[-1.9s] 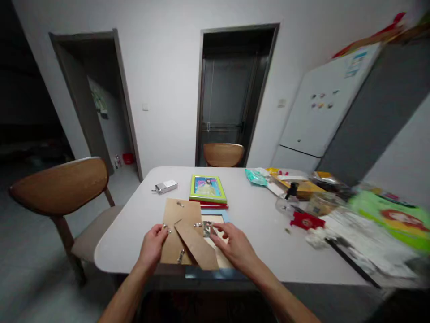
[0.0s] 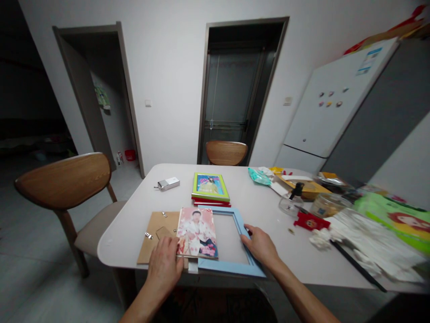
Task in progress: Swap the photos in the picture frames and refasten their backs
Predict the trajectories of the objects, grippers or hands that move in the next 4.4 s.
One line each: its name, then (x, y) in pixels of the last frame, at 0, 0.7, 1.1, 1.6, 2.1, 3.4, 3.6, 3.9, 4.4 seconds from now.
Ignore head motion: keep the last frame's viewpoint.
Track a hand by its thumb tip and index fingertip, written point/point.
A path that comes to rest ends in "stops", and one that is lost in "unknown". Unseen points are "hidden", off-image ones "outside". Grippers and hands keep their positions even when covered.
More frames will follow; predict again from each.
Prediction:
brown backing board with stand: (160, 234) (160, 234) (160, 234) (160, 234) (160, 234) (163, 238) (164, 237) (176, 233) (221, 234)
pink couple photo with cream paper insert: (198, 232) (196, 205) (225, 230) (226, 232) (222, 234) (221, 235) (221, 235) (221, 235) hidden
left hand: (177, 256)/(181, 241) (187, 227)/(192, 215) (204, 235)/(197, 221) (214, 271)/(216, 249) (216, 274)/(222, 256) (164, 271)/(166, 242) (150, 269)/(154, 245) (167, 260)/(168, 240) (217, 258)/(216, 243)
right hand: (244, 234)/(245, 225) (212, 219)/(212, 208) (236, 226)/(232, 216) (238, 226)/(231, 218) (232, 229)/(235, 227) (191, 247)/(190, 239) (170, 270)/(174, 249) (194, 257)/(187, 240) (241, 252)/(234, 239)

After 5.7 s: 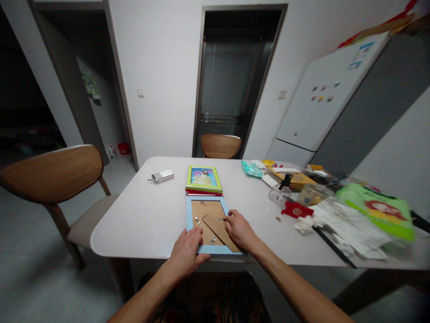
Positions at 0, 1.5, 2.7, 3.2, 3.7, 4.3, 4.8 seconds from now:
light blue picture frame: (211, 223) (210, 221) (210, 228) (215, 229) (241, 213) (250, 212) (251, 211)
brown backing board with stand: (211, 223) (209, 218) (209, 228) (217, 229) (245, 211) hidden hidden
left hand: (208, 258)/(205, 241) (205, 259)/(204, 245) (203, 265)/(204, 241) (215, 266)/(218, 246) (250, 245)/(243, 240) (247, 233)/(238, 220) (225, 205)/(218, 194)
right hand: (227, 221)/(223, 221) (198, 226)/(192, 229) (206, 201)/(209, 201) (241, 212)/(238, 211) (230, 228)/(227, 220) (277, 210)/(279, 207) (255, 192)/(254, 193)

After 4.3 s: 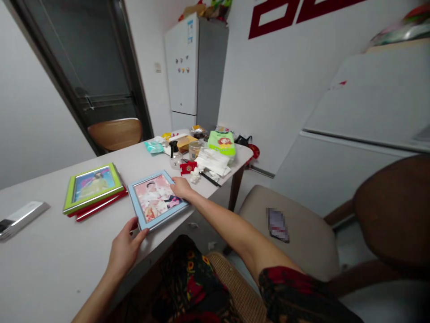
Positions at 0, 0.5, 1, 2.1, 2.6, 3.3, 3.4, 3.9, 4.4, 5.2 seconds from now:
light blue picture frame: (157, 196) (159, 195) (167, 197) stops
lime green picture frame: (93, 186) (93, 186) (98, 186) (84, 273) (95, 269) (101, 266) (102, 266) (99, 266) (103, 263) (104, 262)
brown backing board with stand: hidden hidden hidden (73, 277) (88, 271) (93, 270) (91, 272) (90, 270) (98, 266) (98, 267)
pink couple photo with cream paper insert: (157, 196) (159, 196) (167, 196) stops
left hand: (148, 227)/(141, 217) (119, 213)/(110, 205) (90, 214)/(86, 207) (25, 306)/(36, 274) (51, 309)/(35, 288) (56, 315)/(41, 291) (56, 315)/(41, 292) (56, 315)/(42, 292) (58, 312)/(47, 287) (58, 310)/(46, 286)
right hand: (170, 184)/(172, 180) (147, 179)/(150, 180) (120, 179)/(124, 178) outside outside (110, 241)/(108, 241) (97, 250)/(96, 248) (60, 289)/(67, 285) (85, 243)/(87, 242) (81, 249)/(79, 247)

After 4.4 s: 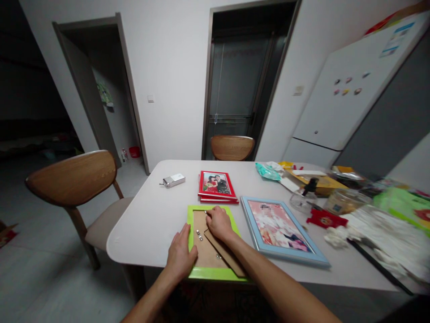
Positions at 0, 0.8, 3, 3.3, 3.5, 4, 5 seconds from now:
lime green picture frame: (215, 240) (215, 239) (208, 235) (205, 236) (206, 234) (204, 236) (207, 240)
brown backing board with stand: (213, 239) (213, 239) (208, 234) (206, 235) (207, 233) (204, 234) (202, 228)
crumpled white tissue: (337, 237) (337, 237) hidden (350, 238) (351, 240) (355, 245) (355, 245)
left hand: (192, 247)/(188, 226) (191, 245)/(187, 225) (182, 239)/(178, 220) (182, 239)/(180, 222) (194, 250)/(197, 242) (212, 267)/(214, 252) (191, 235)/(186, 222)

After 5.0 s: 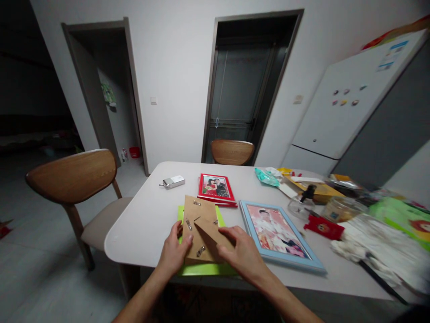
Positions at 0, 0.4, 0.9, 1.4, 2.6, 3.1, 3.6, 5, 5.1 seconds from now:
lime green picture frame: (205, 244) (205, 244) (208, 239) (213, 236) (216, 242) stops
brown backing board with stand: (202, 230) (185, 227) (157, 234) (150, 236) (150, 236) (150, 236) (150, 236) (152, 235) (155, 236)
blue portrait photo with cream paper insert: hidden (213, 231) (213, 231) (214, 232) (183, 238) (185, 229) (209, 232) (212, 237) (215, 235)
left hand: (190, 236)/(185, 223) (174, 226)/(175, 227) (145, 230)/(143, 225) (220, 259)/(215, 229) (163, 252)/(166, 235) (178, 260)/(189, 232) (199, 238)/(196, 225) (163, 273)/(166, 242) (145, 268)/(147, 242)
right hand: (220, 247)/(216, 231) (216, 241)/(211, 233) (228, 235)/(227, 220) (229, 230)/(233, 211) (230, 237)/(227, 226) (194, 228)/(189, 221) (222, 227)/(218, 219) (213, 231)/(212, 225) (194, 240)/(192, 231)

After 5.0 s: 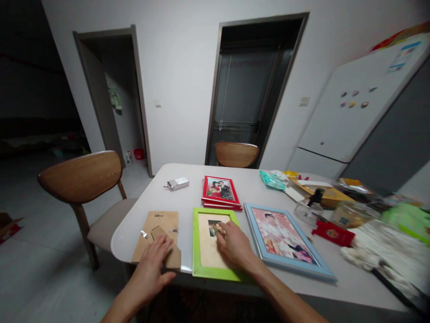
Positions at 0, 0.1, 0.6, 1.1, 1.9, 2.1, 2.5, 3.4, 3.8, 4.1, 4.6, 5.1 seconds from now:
brown backing board with stand: (158, 235) (161, 237) (169, 233) (220, 239) (219, 237) (218, 238) (219, 237) (216, 238) (215, 238) (215, 237) (216, 236) (219, 238)
left hand: (169, 273)/(172, 243) (151, 268)/(153, 242) (160, 258)/(160, 240) (212, 266)/(213, 251) (215, 279)/(212, 261) (214, 280)/(211, 261) (211, 279)/(210, 262) (211, 279)/(210, 261) (210, 280)/(209, 256) (210, 279)/(208, 249) (211, 279)/(210, 255) (211, 278)/(212, 256)
right hand: (218, 233)/(217, 228) (199, 241)/(197, 232) (180, 255)/(176, 237) (236, 260)/(227, 247) (232, 235)/(231, 238) (234, 237)/(231, 239) (210, 239)/(207, 239) (209, 213)/(209, 216) (209, 215)/(210, 218) (211, 212)/(211, 213) (221, 252)/(213, 253) (230, 274)/(219, 260)

